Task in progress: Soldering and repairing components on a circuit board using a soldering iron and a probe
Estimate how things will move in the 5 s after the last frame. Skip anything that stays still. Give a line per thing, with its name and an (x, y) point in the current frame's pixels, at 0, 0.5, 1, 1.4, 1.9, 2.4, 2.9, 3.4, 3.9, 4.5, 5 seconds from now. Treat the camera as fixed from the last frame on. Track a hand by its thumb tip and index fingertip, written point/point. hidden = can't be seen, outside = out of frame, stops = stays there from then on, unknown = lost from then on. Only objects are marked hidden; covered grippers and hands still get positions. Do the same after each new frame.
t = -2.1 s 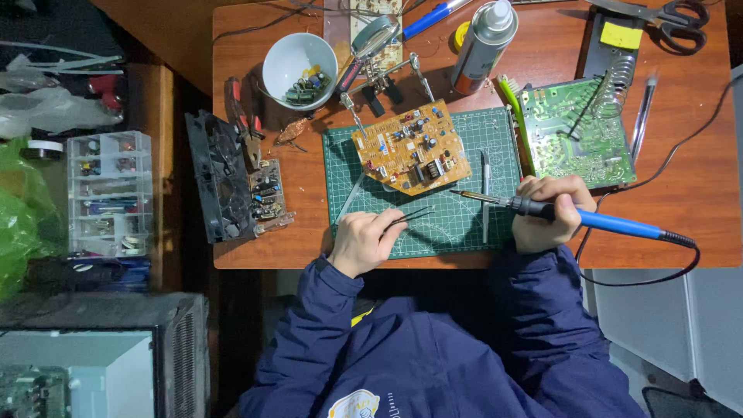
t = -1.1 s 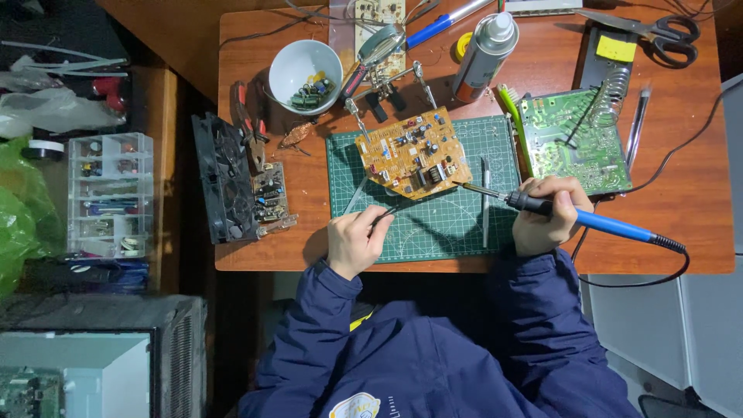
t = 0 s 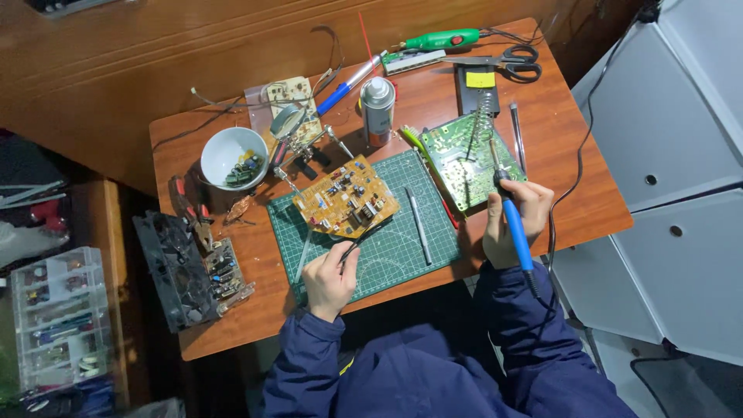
blue-handled soldering iron: (507, 202) (489, 180) (484, 159) (476, 156) (479, 148) (479, 141) (473, 144) stops
black tweezers: (358, 242) (355, 245) (355, 245) (356, 245) (354, 247) (355, 251) (350, 258) (341, 268) (320, 268) (307, 277) (307, 277)
thin translucent plastic strip: (304, 254) (304, 254) (304, 254) (304, 254) (304, 254) (304, 254) (304, 254) (304, 254) (304, 254) (308, 246) (352, 268)
left hand: (354, 247)/(355, 250) (356, 247)/(356, 251) (359, 248)/(358, 250) (359, 249)/(358, 249) (360, 250)/(358, 250) (362, 252)/(360, 253) (365, 253)/(361, 253) (351, 267)/(349, 260) (320, 268)/(319, 259) (311, 248)/(304, 250) (355, 267)/(348, 266)
right hand: (490, 191)/(502, 183) (476, 165)/(482, 160) (479, 148)/(478, 147) (457, 172)/(478, 143) (462, 195)/(485, 173) (465, 179)/(463, 166) (441, 203)/(489, 169) (411, 228)/(419, 206) (414, 220)/(429, 187) (412, 217)/(423, 217) (409, 219)/(420, 212)

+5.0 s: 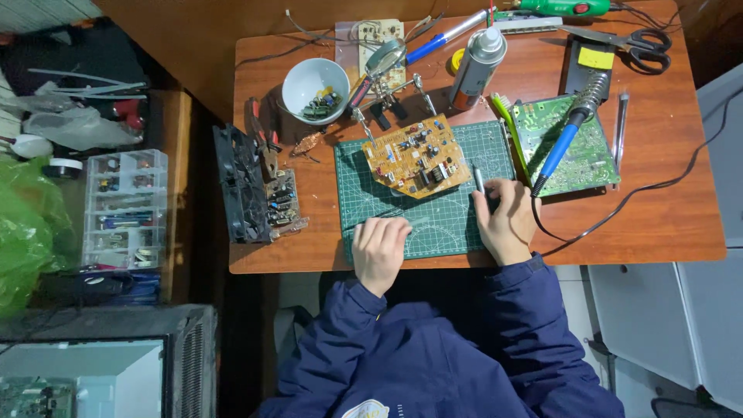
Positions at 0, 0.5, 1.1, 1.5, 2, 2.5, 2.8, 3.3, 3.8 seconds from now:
silver craft knife: (483, 195) (484, 197) (477, 218) (478, 242) (467, 250) stops
thin translucent plastic strip: (409, 226) (416, 222) (417, 224) (418, 225) (424, 225) (423, 234) (425, 229) (425, 228) (413, 225)
left hand: (412, 226)/(405, 224) (412, 227)/(408, 222) (419, 231)/(417, 222) (419, 229)/(414, 223) (424, 230)/(413, 229) (427, 235)/(420, 231) (428, 230)/(425, 229) (428, 231)/(425, 230) (410, 226)/(413, 226)
right hand: (476, 193)/(490, 187) (482, 194)/(494, 197) (474, 217)/(470, 204) (473, 224)/(462, 224) (450, 228)/(446, 224) (451, 230)/(438, 230) (452, 229)/(438, 226) stops

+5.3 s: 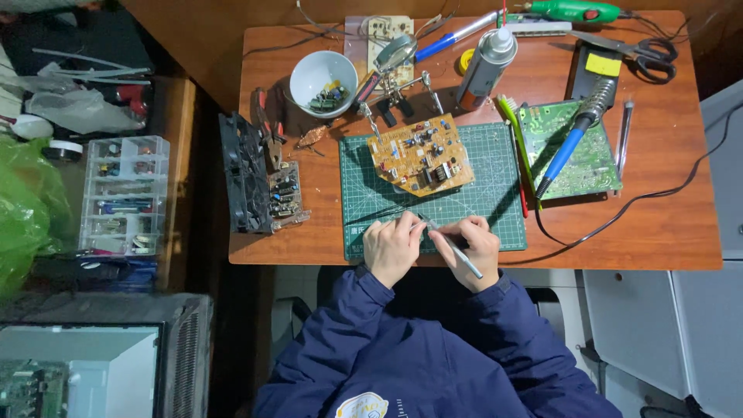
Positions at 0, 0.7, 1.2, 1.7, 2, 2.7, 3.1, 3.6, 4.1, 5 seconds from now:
silver craft knife: (454, 248) (462, 243) (459, 246) (458, 253) (453, 258) (450, 261) (448, 259) (442, 260) (438, 253) (448, 260)
right hand: (435, 233)/(442, 234) (443, 228)/(448, 228) (443, 231)/(449, 235) (440, 235)/(446, 243) (437, 235)/(444, 246) (437, 238)/(444, 250) (435, 240)/(443, 251) (431, 239)/(439, 251) (428, 234)/(434, 244) (439, 241)/(446, 252)

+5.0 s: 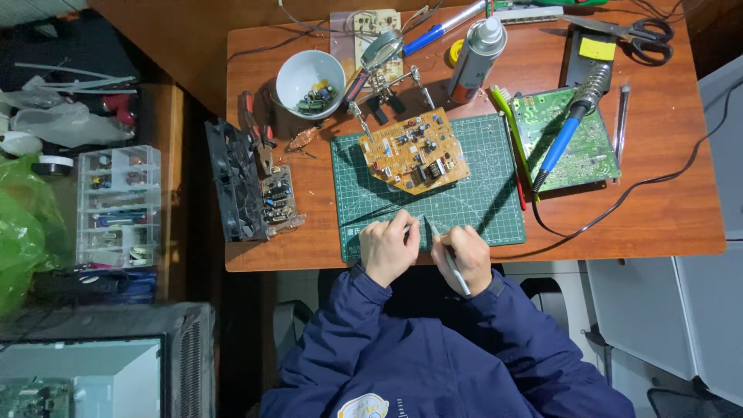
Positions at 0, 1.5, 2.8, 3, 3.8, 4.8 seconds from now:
silver craft knife: (447, 257) (471, 240) (446, 256) stops
right hand: (436, 238)/(445, 249) (464, 222)/(468, 231) (435, 236)/(443, 247) stops

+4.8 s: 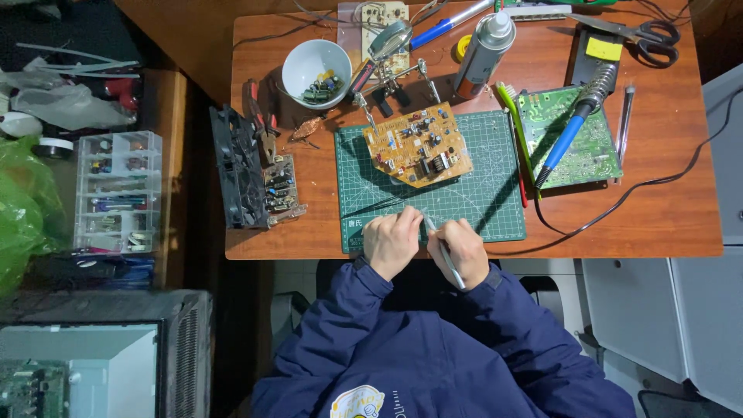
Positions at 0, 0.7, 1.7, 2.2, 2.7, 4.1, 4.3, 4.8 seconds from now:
silver craft knife: (442, 250) (446, 251) (442, 250) (441, 247) (438, 241) (450, 245) (450, 244) (460, 242)
right hand: (432, 232)/(439, 242) (434, 234)/(442, 245) (432, 232)/(441, 243) (433, 229)/(437, 240) (431, 228)/(435, 236) (440, 226)/(442, 228) (439, 224)/(443, 225) (448, 224)/(451, 224)

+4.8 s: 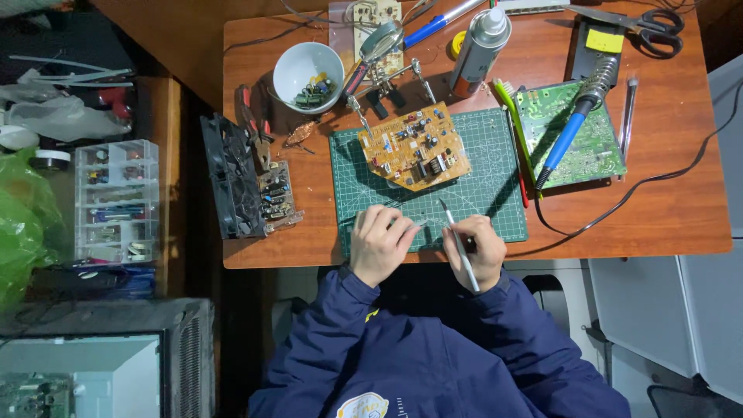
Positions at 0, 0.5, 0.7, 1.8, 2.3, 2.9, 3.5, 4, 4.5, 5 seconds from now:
black tweezers: (365, 215) (365, 215) (365, 215) (407, 204) (412, 195) (403, 194) (419, 191) (418, 195) (407, 197) (410, 199)
silver craft knife: (460, 246) (465, 231) (468, 234) (468, 232) (467, 234) (468, 233) (462, 237) (464, 234) (472, 235) (459, 240)
left hand: (417, 225)/(407, 227) (413, 225)/(406, 215) (381, 211)/(374, 201) (405, 207)/(414, 195) (404, 204)/(411, 194) (394, 208)/(404, 194) (403, 200)/(420, 205) (402, 203)/(418, 212) (395, 200)/(407, 215) (400, 201)/(412, 218)
right hand: (447, 228)/(450, 229) (452, 212)/(456, 214) (455, 210)/(457, 213) (455, 211)/(456, 212) (455, 214)/(454, 216) (455, 214)/(455, 216) (451, 218)/(447, 223) (452, 216)/(450, 220) (461, 210)/(459, 216) (441, 225)/(444, 226)

